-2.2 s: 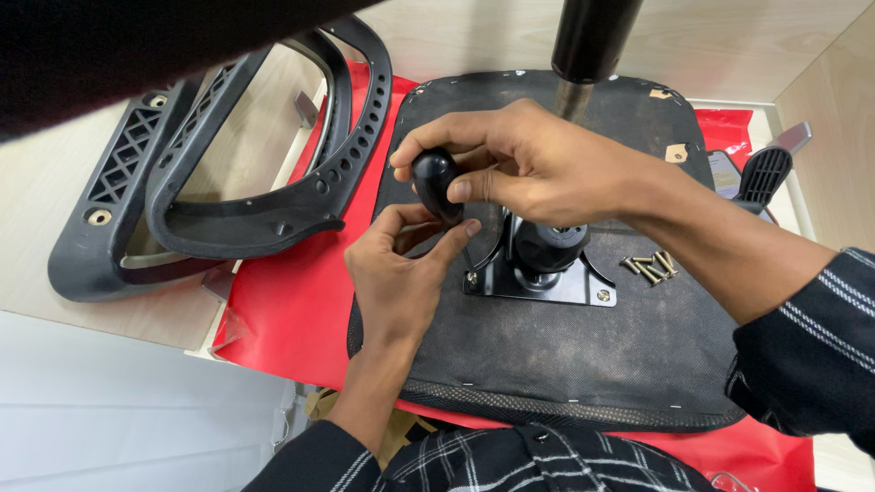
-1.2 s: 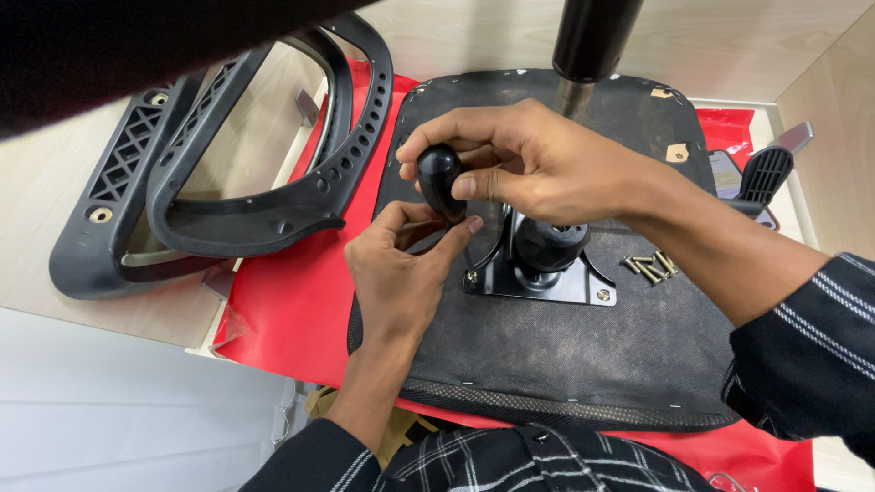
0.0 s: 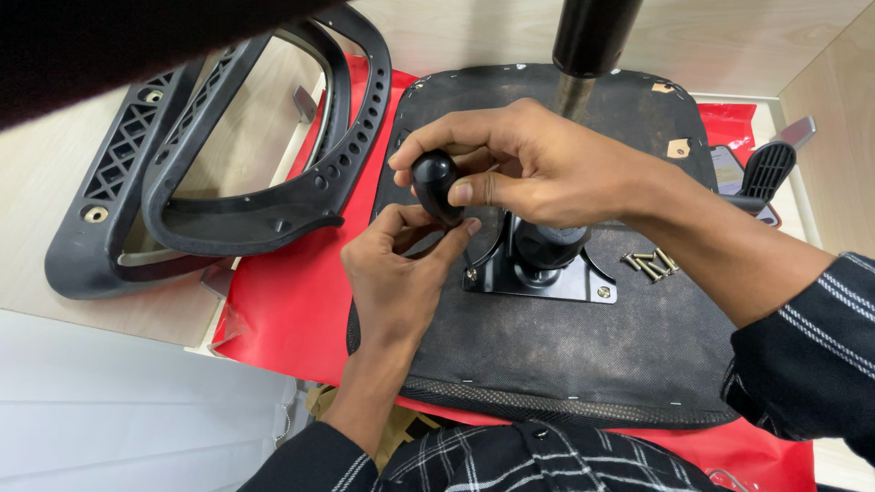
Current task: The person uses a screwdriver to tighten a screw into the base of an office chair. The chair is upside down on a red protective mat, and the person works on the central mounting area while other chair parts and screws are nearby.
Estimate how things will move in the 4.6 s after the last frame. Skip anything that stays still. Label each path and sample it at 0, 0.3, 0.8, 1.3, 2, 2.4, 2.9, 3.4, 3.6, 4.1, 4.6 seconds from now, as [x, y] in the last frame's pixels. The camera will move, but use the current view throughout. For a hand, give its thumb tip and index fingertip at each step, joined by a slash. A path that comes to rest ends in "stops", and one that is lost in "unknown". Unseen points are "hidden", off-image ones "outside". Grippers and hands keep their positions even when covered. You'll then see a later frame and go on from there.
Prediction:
left hand: [470, 226]/[447, 222] [469, 227]/[446, 224] [468, 227]/[447, 226] [469, 223]/[446, 223] [470, 220]/[446, 221] [469, 221]/[445, 222] [471, 224]/[444, 235] [459, 213]/[445, 225] [464, 215]/[457, 213] [458, 215]/[445, 221] [456, 210]/[444, 210]
right hand: [454, 202]/[400, 171] [451, 205]/[399, 173] [454, 202]/[398, 174] [450, 189]/[405, 149] [452, 197]/[399, 163] [448, 193]/[398, 160] [462, 193]/[402, 167] [429, 202]/[406, 141] [435, 193]/[385, 142] [417, 205]/[392, 159] [426, 196]/[379, 149]

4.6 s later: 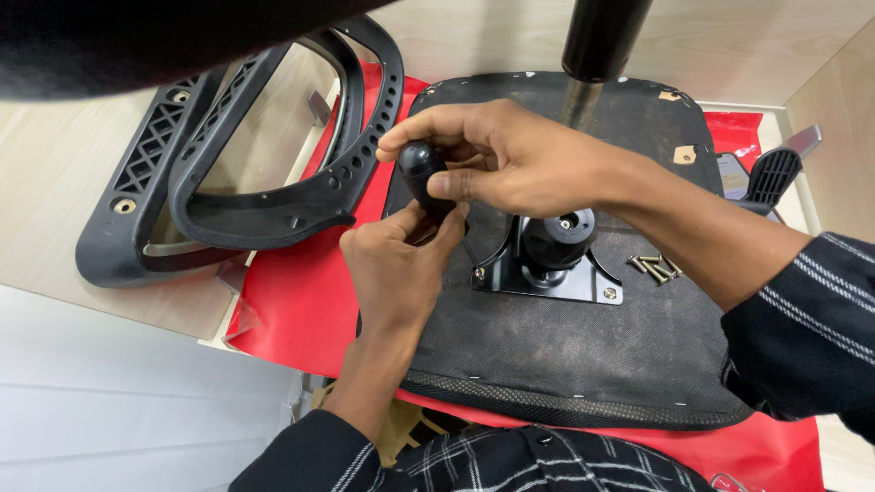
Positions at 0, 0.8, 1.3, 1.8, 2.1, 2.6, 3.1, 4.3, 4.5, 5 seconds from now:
left hand: [460, 208]/[449, 207] [461, 207]/[449, 222] [473, 207]/[458, 210] [464, 205]/[449, 213] [467, 203]/[456, 205] [465, 205]/[443, 198] [467, 201]/[449, 202] [473, 196]/[460, 193] [474, 200]/[459, 199] [481, 200]/[458, 202]
right hand: [431, 192]/[386, 146] [432, 199]/[420, 136] [436, 194]/[404, 161] [429, 194]/[421, 137] [441, 185]/[385, 137] [426, 195]/[414, 137] [441, 187]/[390, 143] [443, 184]/[408, 141] [445, 186]/[411, 145] [452, 192]/[404, 160]

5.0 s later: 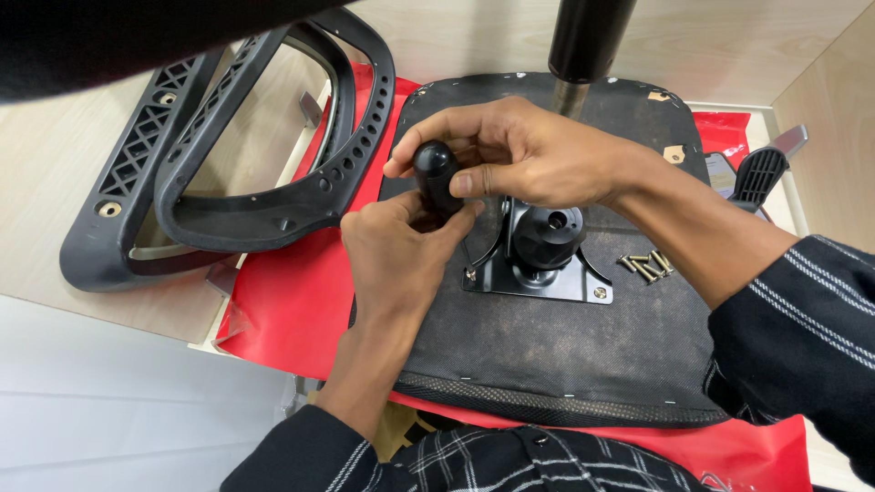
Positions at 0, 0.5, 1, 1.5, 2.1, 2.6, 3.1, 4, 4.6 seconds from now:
left hand: [476, 201]/[454, 203] [471, 201]/[450, 208] [460, 203]/[445, 208] [461, 200]/[442, 207] [462, 197]/[446, 211] [455, 204]/[440, 204] [472, 206]/[458, 202] [468, 205]/[456, 211] [455, 205]/[439, 211]
right hand: [448, 193]/[399, 162] [445, 195]/[392, 165] [440, 194]/[393, 158] [430, 193]/[413, 136] [428, 184]/[388, 148] [407, 196]/[407, 135] [439, 189]/[397, 156] [440, 185]/[383, 137] [406, 205]/[412, 139]

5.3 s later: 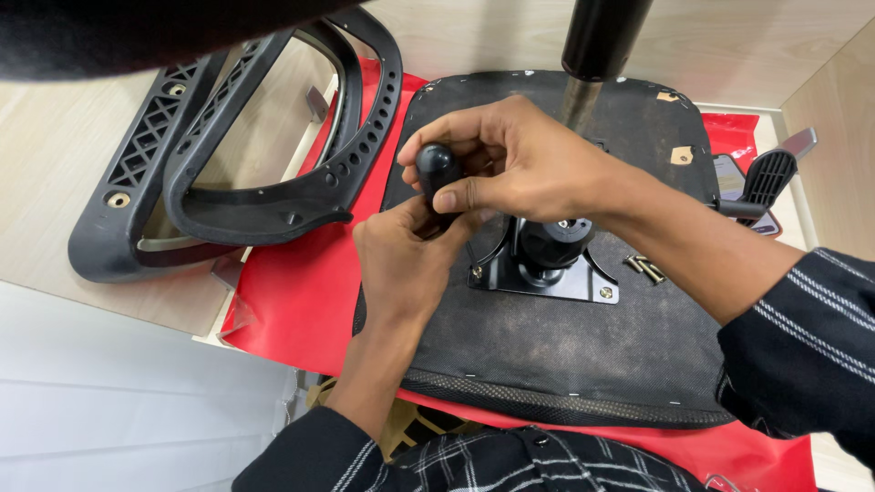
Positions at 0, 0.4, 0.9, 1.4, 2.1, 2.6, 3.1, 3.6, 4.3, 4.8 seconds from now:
right hand: [435, 208]/[404, 166] [432, 204]/[419, 145] [453, 192]/[411, 159] [440, 207]/[433, 143] [453, 206]/[417, 161] [434, 202]/[425, 144] [466, 198]/[419, 153] [462, 192]/[411, 148] [458, 198]/[409, 158] [460, 196]/[414, 165]

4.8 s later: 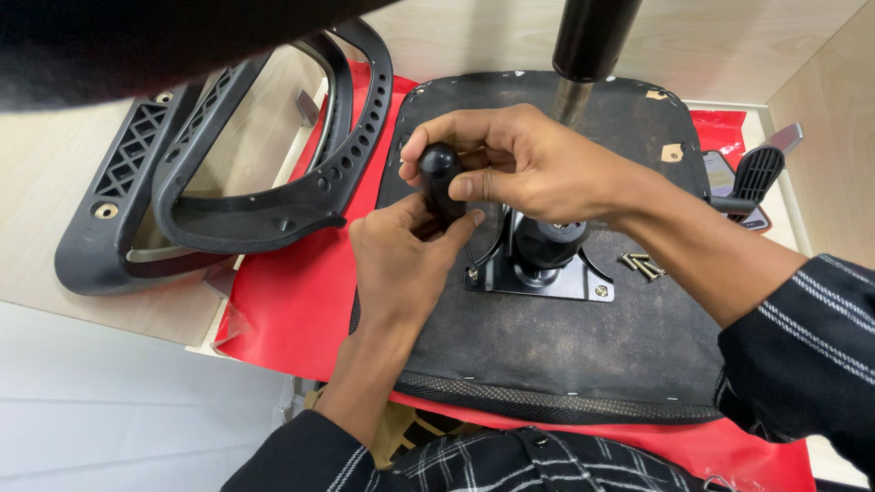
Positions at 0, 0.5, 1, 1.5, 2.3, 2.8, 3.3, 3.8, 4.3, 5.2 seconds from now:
right hand: [457, 197]/[410, 167] [458, 197]/[406, 163] [452, 198]/[397, 160] [449, 198]/[393, 164] [439, 205]/[414, 150] [448, 186]/[393, 151] [460, 189]/[396, 158] [455, 191]/[396, 161] [447, 195]/[395, 167] [454, 187]/[420, 149]

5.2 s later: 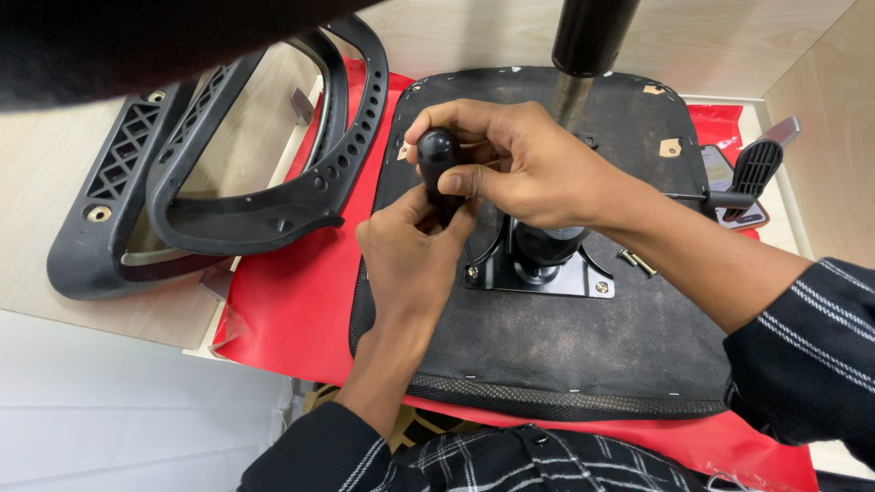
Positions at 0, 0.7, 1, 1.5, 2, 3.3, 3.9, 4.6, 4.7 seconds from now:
left hand: [473, 195]/[455, 218] [474, 199]/[454, 203] [476, 198]/[457, 200] [470, 198]/[453, 208] [470, 196]/[456, 198] [471, 252]/[471, 249] [478, 285]/[464, 261] [460, 227]/[450, 210] [456, 221]/[450, 220]
right hand: [448, 185]/[414, 147] [444, 188]/[392, 156] [443, 184]/[386, 148] [441, 183]/[394, 156] [440, 177]/[386, 146] [444, 210]/[393, 159] [447, 201]/[413, 144] [428, 213]/[406, 141] [426, 210]/[403, 136]

